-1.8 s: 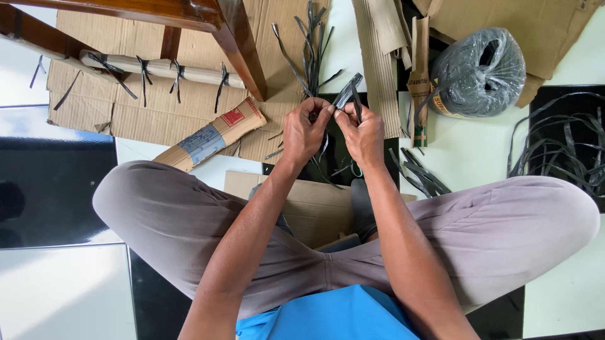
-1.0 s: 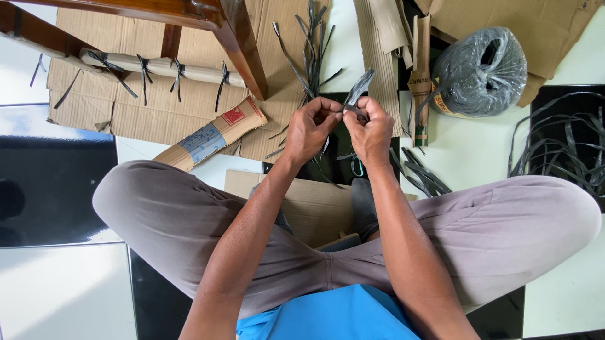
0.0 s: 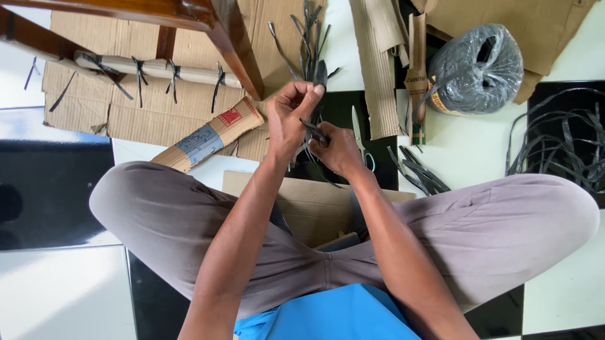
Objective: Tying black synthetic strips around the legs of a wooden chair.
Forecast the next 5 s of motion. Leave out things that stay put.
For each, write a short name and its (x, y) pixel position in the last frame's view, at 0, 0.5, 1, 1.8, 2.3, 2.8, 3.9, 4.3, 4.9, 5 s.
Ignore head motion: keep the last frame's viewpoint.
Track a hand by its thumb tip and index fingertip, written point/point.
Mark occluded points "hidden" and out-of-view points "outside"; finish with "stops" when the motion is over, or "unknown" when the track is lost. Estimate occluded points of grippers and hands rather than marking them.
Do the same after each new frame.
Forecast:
black synthetic strip: (316, 132) (314, 181) (361, 107) (370, 107) (382, 99) (341, 103) (329, 113) (319, 120) (328, 115) (328, 115)
black synthetic strip: (320, 76) (276, 76) (313, 109) (342, 114) (298, 73) (289, 68) stops
left hand: (321, 88)/(318, 95) (268, 58)/(270, 66) (320, 92)/(314, 95) (331, 125)/(334, 143) (314, 62)/(280, 35) (345, 107)/(344, 102) (327, 105)/(328, 109) (320, 95)/(319, 99) (324, 108)/(324, 102) (325, 108)/(326, 103)
right hand: (314, 142)/(316, 143) (325, 193)/(331, 188) (326, 116)/(324, 106) (405, 90)/(402, 94) (371, 106)/(367, 110) (333, 119)/(328, 120) (336, 114)/(330, 116) (318, 120)/(318, 123) (337, 112)/(327, 122) (338, 111)/(329, 123)

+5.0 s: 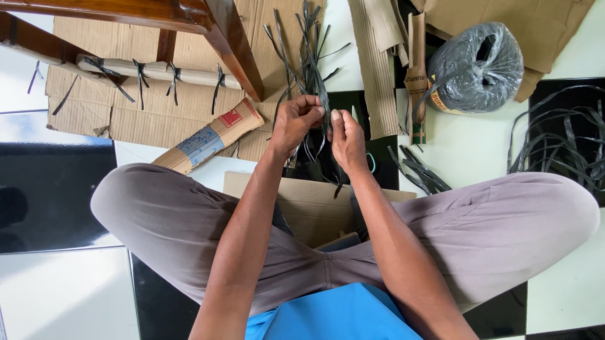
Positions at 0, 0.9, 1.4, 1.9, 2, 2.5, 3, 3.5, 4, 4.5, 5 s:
black synthetic strip: (326, 117) (321, 111) (328, 108) (330, 105) (329, 105) (332, 106) (338, 112) (359, 105) (310, 100) (336, 113) (341, 106)
left hand: (323, 110)/(324, 105) (322, 100)/(320, 105) (327, 106)/(322, 100) (320, 113)/(322, 111) (318, 113)/(322, 110) (324, 119)/(326, 113) (330, 127)/(333, 115) (334, 128)/(336, 128) (311, 103)/(310, 103) (325, 121)/(323, 118) (325, 118)/(324, 115)
right hand: (336, 113)/(328, 125) (325, 115)/(322, 126) (324, 118)/(322, 118) (332, 111)/(330, 111) (333, 111)/(331, 111) (335, 111)/(335, 110) (345, 102)/(350, 100) (390, 84)/(384, 89) (313, 150)/(313, 145) (339, 111)/(339, 117) (344, 111)/(341, 115)

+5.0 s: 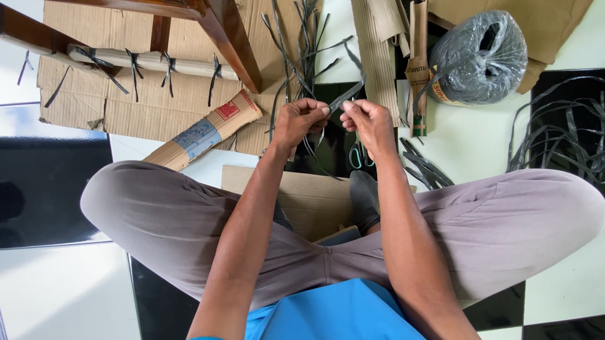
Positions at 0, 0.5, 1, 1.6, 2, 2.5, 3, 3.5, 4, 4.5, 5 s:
black synthetic strip: (342, 98) (353, 90) (331, 78) (339, 76) (350, 92) (235, 115) (330, 66) (348, 88) stops
left hand: (326, 111)/(325, 108) (291, 106)/(291, 101) (284, 104)/(279, 100) (313, 114)/(308, 109) (283, 122)/(284, 119) (210, 151)/(201, 145) (299, 108)/(298, 111) (327, 120)/(325, 115) stops
right hand: (345, 104)/(343, 108) (459, 92)/(455, 83) (363, 124)/(362, 126) (327, 113)/(326, 116) (481, 73)/(478, 73) (450, 68)/(442, 77) (351, 143)/(352, 141) (329, 118)/(331, 115) stops

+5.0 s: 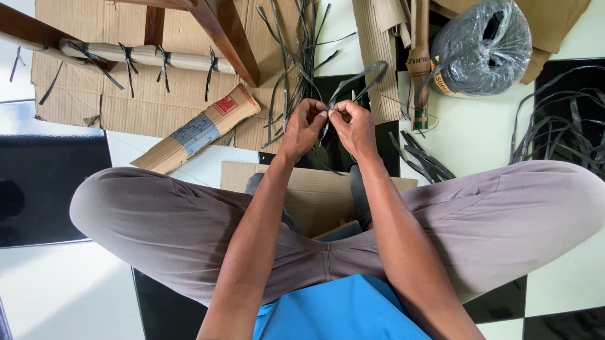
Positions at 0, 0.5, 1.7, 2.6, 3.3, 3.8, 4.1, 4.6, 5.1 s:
black synthetic strip: (346, 83) (350, 92) (339, 83) (334, 107) (316, 92) (318, 101) (319, 99) (301, 124) (298, 86)
left hand: (322, 113)/(324, 110) (324, 117)/(325, 112) (306, 119)/(307, 122) (293, 107)/(298, 105) (292, 110)/(294, 97) (314, 154)/(317, 151) (293, 167)/(295, 160) (288, 164)/(295, 162) (246, 147)/(239, 127)
right hand: (333, 114)/(331, 113) (333, 113)/(330, 112) (324, 114)/(322, 123) (335, 105)/(334, 108) (326, 98)/(329, 85) (315, 108)/(310, 108) (322, 95)/(315, 93) (294, 111)/(289, 115) (306, 84)/(294, 82)

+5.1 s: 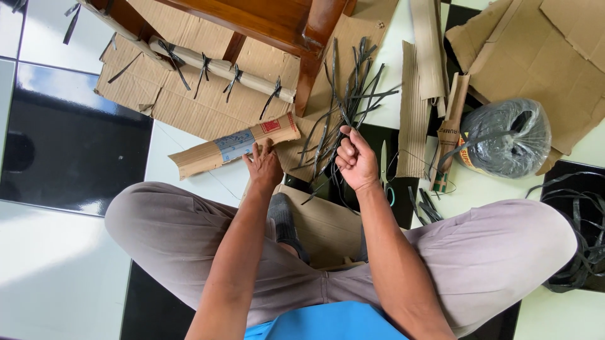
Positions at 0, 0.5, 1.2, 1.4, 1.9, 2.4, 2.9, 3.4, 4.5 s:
black synthetic strip: (344, 132) (332, 133) (333, 85) (330, 83) (331, 82) (332, 81) hidden hidden (294, 95)
folded cardboard sleeve with red and blue print: (236, 145) (276, 140) (305, 87) (304, 86) (306, 82) (304, 84) (306, 87) (294, 105) (301, 94)
left hand: (275, 169)/(273, 148) (280, 155)/(279, 148) (297, 93)/(283, 85) (292, 90)/(280, 72) (334, 81)/(303, 64) (326, 82)/(315, 68) (310, 101)/(299, 59) (281, 68)/(284, 63) (294, 98)/(294, 100)
right hand: (353, 132)/(342, 128) (317, 141)/(321, 122) (303, 90)/(324, 59) (300, 89)/(321, 59) (315, 104)/(320, 82) (336, 67)/(329, 65) (288, 96)/(312, 70) (289, 98)/(304, 75) (316, 95)/(309, 88)

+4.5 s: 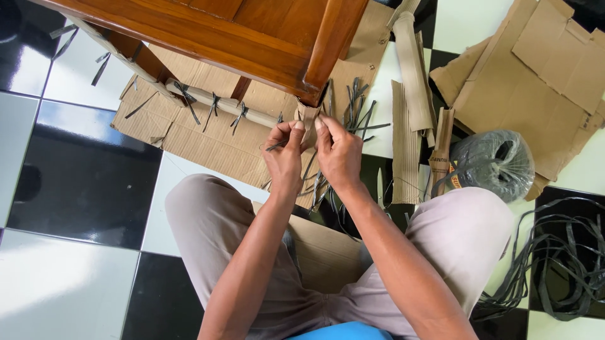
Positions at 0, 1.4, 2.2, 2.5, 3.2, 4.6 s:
black synthetic strip: (301, 121) (301, 135) (301, 122) (306, 130) (294, 120) (295, 115)
left hand: (300, 124)/(300, 126) (303, 137)/(299, 128) (294, 119)/(297, 125) (303, 125)/(302, 132) (277, 112)/(301, 119) (269, 110)/(272, 115)
right hand: (321, 121)/(315, 115) (300, 129)/(298, 119) (315, 131)/(305, 123) (312, 133)/(304, 127) (306, 122)/(309, 135) (325, 125)/(314, 123)

